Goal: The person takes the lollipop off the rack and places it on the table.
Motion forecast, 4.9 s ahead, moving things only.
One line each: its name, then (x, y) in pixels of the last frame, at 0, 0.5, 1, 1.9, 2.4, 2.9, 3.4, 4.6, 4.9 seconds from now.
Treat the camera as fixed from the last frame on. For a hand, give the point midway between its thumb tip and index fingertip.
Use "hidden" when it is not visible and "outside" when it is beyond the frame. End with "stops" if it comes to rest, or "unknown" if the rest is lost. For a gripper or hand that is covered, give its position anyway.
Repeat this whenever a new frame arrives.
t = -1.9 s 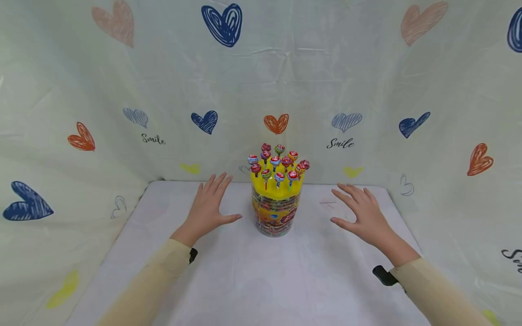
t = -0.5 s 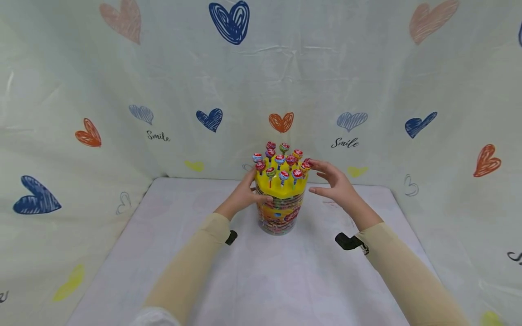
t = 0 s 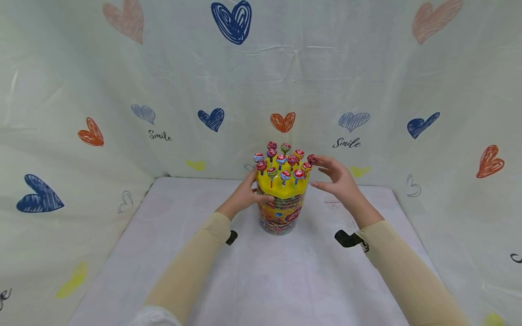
dark red lollipop: (311, 161) (323, 177) (304, 218) (297, 238) stops
right hand: (312, 169) (322, 185) (303, 225) (296, 242) (294, 243) (296, 242) (309, 204) (304, 180) (310, 175)

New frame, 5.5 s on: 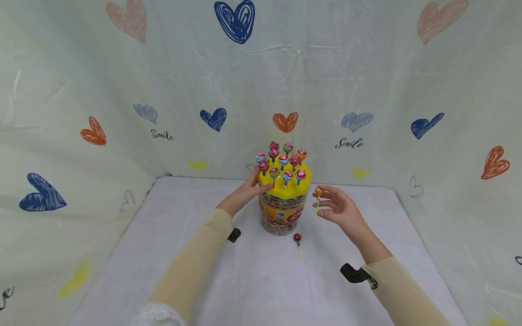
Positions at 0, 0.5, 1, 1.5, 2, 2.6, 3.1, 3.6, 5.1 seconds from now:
orange lollipop: (318, 194) (318, 214) (312, 229) (309, 237) stops
right hand: (317, 200) (316, 220) (310, 235) (307, 244) (305, 245) (304, 245) (308, 234) (311, 197) (296, 188)

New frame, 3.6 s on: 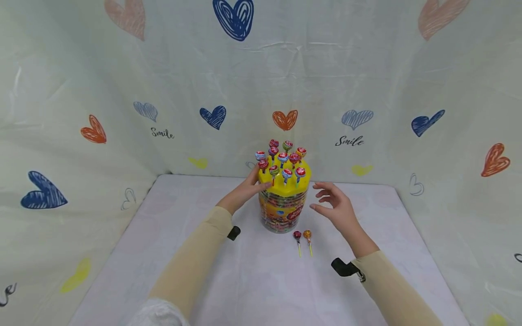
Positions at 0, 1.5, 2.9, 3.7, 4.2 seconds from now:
blue lollipop with green stick: (300, 173) (299, 173) (324, 216) (319, 234) (315, 236)
right hand: (311, 195) (296, 186) (321, 222) (317, 239) (315, 240)

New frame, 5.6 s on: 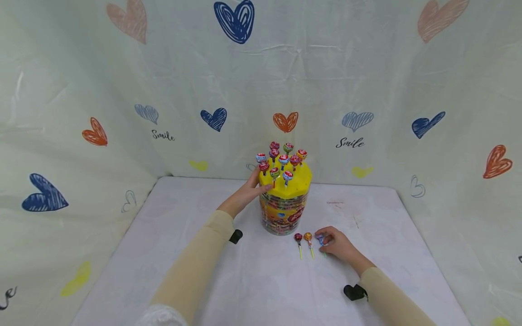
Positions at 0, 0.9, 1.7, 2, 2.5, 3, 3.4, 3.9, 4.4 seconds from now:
blue lollipop with yellow stick: (287, 177) (287, 177) (287, 177) (287, 177) (288, 177) (288, 175) (300, 177) (316, 198) (324, 216)
right hand: (316, 244) (318, 239) (306, 201) (296, 195) (286, 192) (285, 189) (298, 189) (316, 207) (323, 223)

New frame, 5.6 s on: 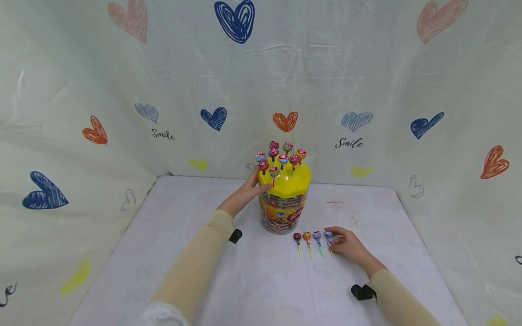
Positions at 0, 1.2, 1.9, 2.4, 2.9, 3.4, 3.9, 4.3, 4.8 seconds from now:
orange lollipop: (301, 154) (301, 154) (301, 154) (301, 154) (301, 154) (301, 154) (300, 154) (303, 151) (321, 161)
right hand: (327, 241) (323, 242) (324, 240) (325, 215) (312, 182) (302, 168) (298, 167) (301, 161) (319, 169)

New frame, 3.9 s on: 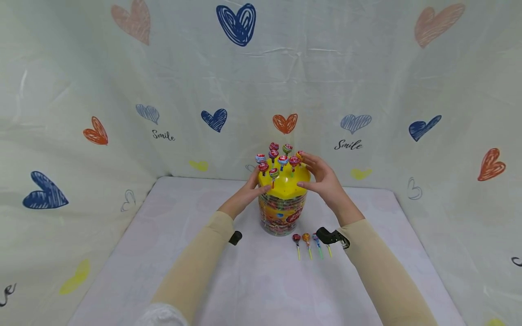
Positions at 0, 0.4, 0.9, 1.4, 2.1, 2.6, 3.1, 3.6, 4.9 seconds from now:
orange lollipop: (300, 156) (303, 152) (321, 163) (332, 187) (337, 220) (340, 234) (338, 238) stops
right hand: (297, 168) (301, 162) (319, 170) (329, 193) (335, 225) (338, 238) (337, 243) (335, 243) (330, 210)

